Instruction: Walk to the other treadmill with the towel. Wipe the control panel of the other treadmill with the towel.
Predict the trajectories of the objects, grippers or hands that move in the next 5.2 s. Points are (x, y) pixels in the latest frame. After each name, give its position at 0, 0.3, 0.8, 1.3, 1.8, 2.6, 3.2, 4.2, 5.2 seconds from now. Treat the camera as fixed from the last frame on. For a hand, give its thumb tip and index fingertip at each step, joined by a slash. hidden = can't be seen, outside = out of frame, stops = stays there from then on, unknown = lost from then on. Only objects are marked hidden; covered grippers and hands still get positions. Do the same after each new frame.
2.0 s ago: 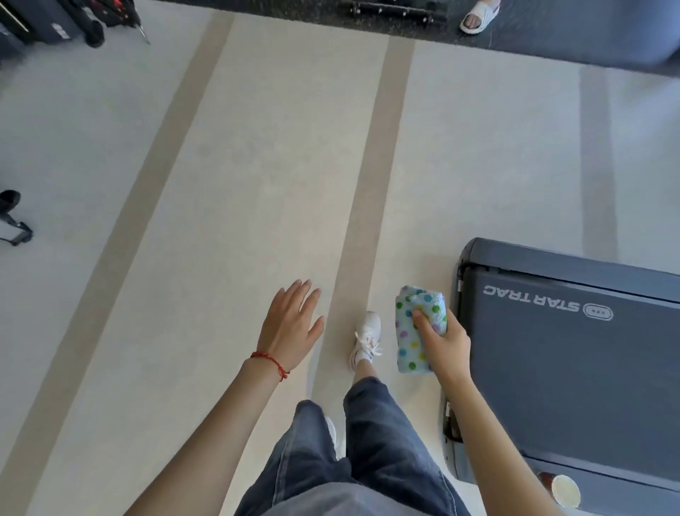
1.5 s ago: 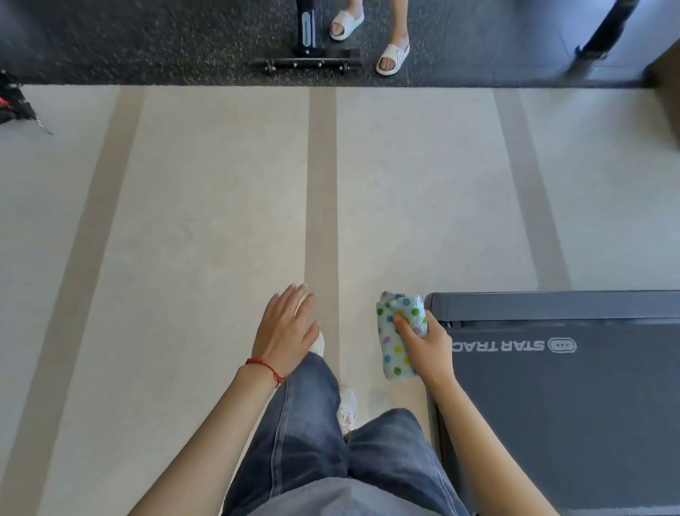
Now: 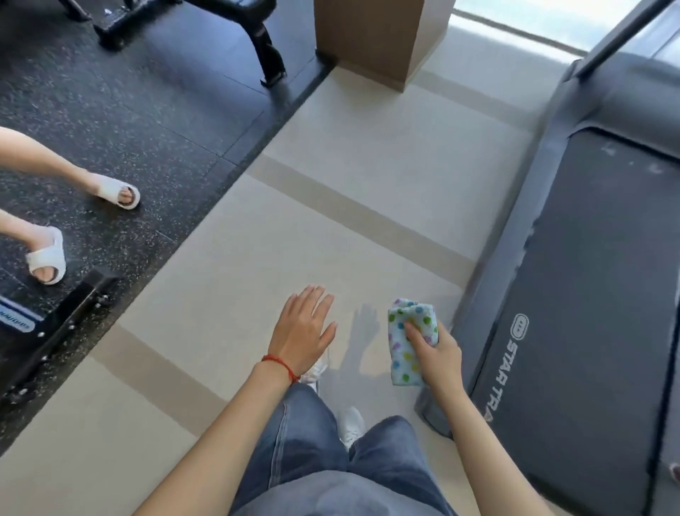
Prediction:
polka-dot towel: (410, 342) (418, 273) (478, 174) (544, 80) outside outside outside outside outside
left hand: (332, 320)/(326, 304) (346, 237)/(344, 227) (411, 148)/(408, 143) (483, 58)/(477, 58) outside outside outside outside outside
right hand: (408, 323)/(409, 329) (420, 255)/(421, 264) (481, 158)/(482, 167) (547, 65)/(546, 75) outside outside outside outside outside

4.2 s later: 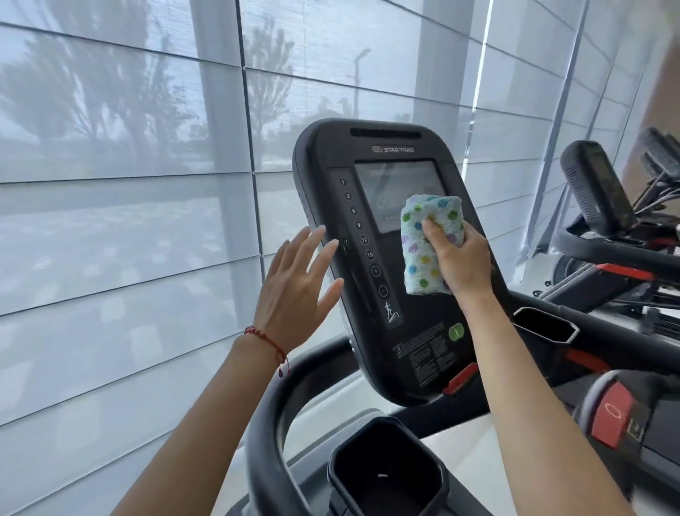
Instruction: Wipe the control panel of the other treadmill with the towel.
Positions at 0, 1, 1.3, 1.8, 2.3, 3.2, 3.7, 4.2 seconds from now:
polka-dot towel: (429, 244) (378, 182) (414, 173) (431, 178) (382, 197) (427, 194) (375, 187) (358, 215)
left hand: (338, 274)/(330, 246) (344, 237)/(339, 212) (343, 238)/(339, 212) (344, 239)/(339, 212) (342, 238)/(338, 211) (343, 237)/(338, 212) (344, 238)/(335, 209) (335, 249)/(328, 218)
right hand: (422, 220)/(429, 226) (366, 167)/(385, 176) (405, 159)/(418, 166) (422, 163)/(434, 170) (377, 183)/(383, 195) (424, 177)/(427, 195) (371, 166)/(374, 181) (352, 196)/(364, 206)

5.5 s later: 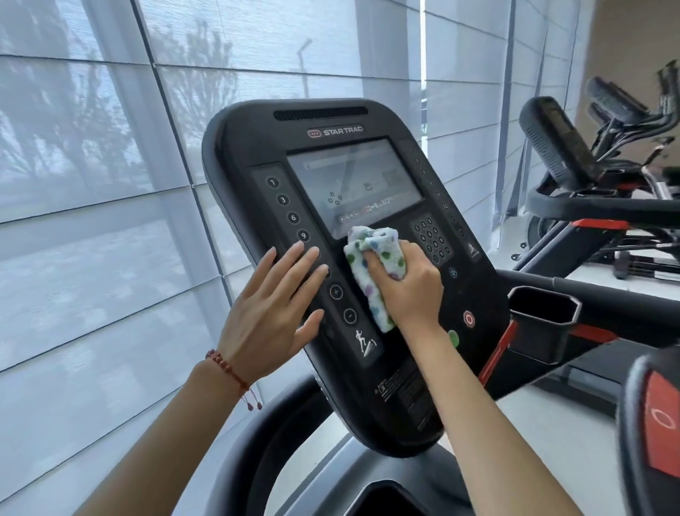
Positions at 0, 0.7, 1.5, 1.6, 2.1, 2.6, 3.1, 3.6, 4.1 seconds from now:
polka-dot towel: (373, 271) (376, 280) (426, 282) (406, 310) (451, 296) (428, 340) (451, 316) (501, 269) (445, 196)
left hand: (319, 298)/(318, 262) (319, 296)/(317, 263) (317, 292)/(317, 260) (318, 292)/(316, 260) (319, 292)/(316, 261) (317, 291)/(316, 260) (322, 289)/(320, 261) (331, 289)/(324, 260) (328, 289)/(324, 261)
right hand: (365, 249)/(381, 262) (365, 263)/(382, 270) (416, 264)/(426, 274) (397, 293)/(408, 299) (443, 278)/(451, 289) (417, 322)/(429, 328) (444, 295)/(449, 307) (503, 253)/(510, 266) (445, 181)/(450, 193)

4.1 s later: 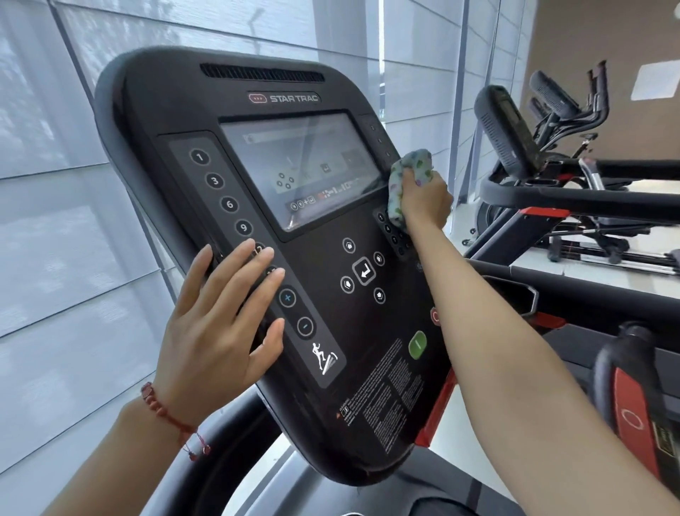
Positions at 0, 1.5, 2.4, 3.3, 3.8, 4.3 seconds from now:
polka-dot towel: (408, 183) (377, 127) (418, 266) outside hidden hidden
left hand: (275, 297)/(270, 261) (258, 262)/(252, 227) (242, 323)/(221, 278) unknown
right hand: (409, 167)/(414, 180) (376, 108)/(384, 125) (416, 243)/(421, 257) outside unknown

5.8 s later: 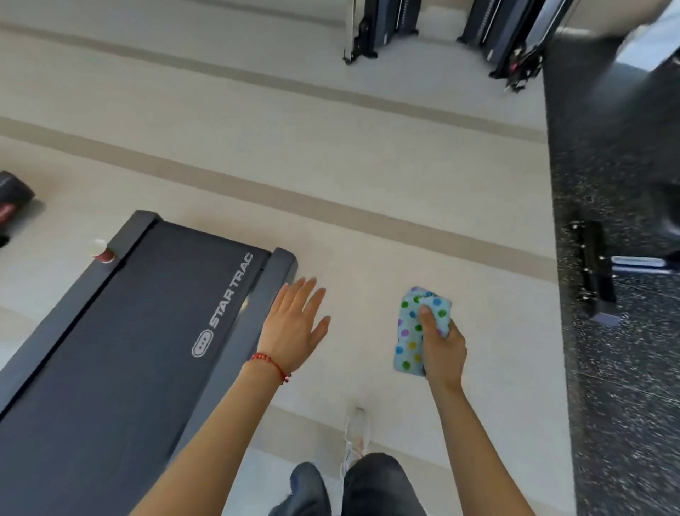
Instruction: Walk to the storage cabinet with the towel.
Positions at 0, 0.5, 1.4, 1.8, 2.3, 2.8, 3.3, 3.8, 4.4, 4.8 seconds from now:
polka-dot towel: (419, 330) (458, 226) (466, 75) (454, 34) outside outside outside outside outside outside
left hand: (329, 306)/(318, 298) (390, 192)/(374, 197) (417, 55)/(403, 72) (409, 27)/(396, 42) outside/(350, 12) outside/(293, 2) outside outside outside outside
right hand: (425, 307)/(421, 313) (463, 208)/(458, 217) (470, 60)/(466, 70) (455, 21)/(454, 29) outside outside outside outside outside outside

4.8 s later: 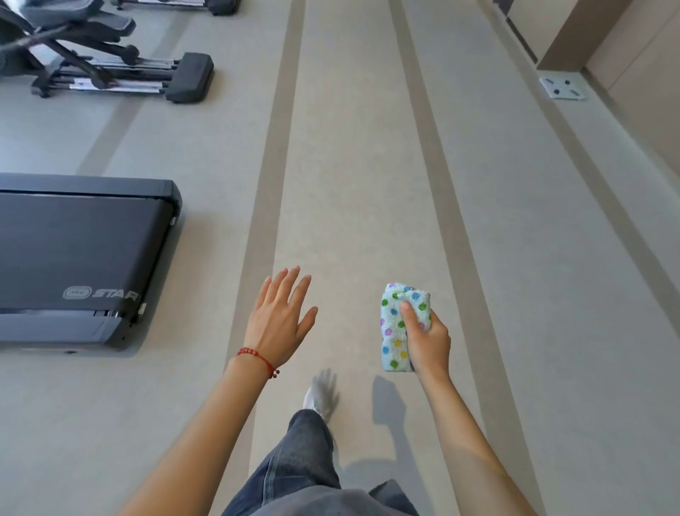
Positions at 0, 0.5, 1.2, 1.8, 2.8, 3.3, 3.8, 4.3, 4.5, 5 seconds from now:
polka-dot towel: (403, 326) (388, 165) (373, 54) (356, 3) outside outside outside outside outside outside
left hand: (317, 298)/(303, 286) (323, 147)/(311, 153) (329, 46)/(320, 57) outside/(313, 4) outside outside outside outside outside outside
right hand: (404, 302)/(402, 311) (387, 149)/(387, 154) (372, 44)/(371, 49) outside outside outside outside outside outside outside

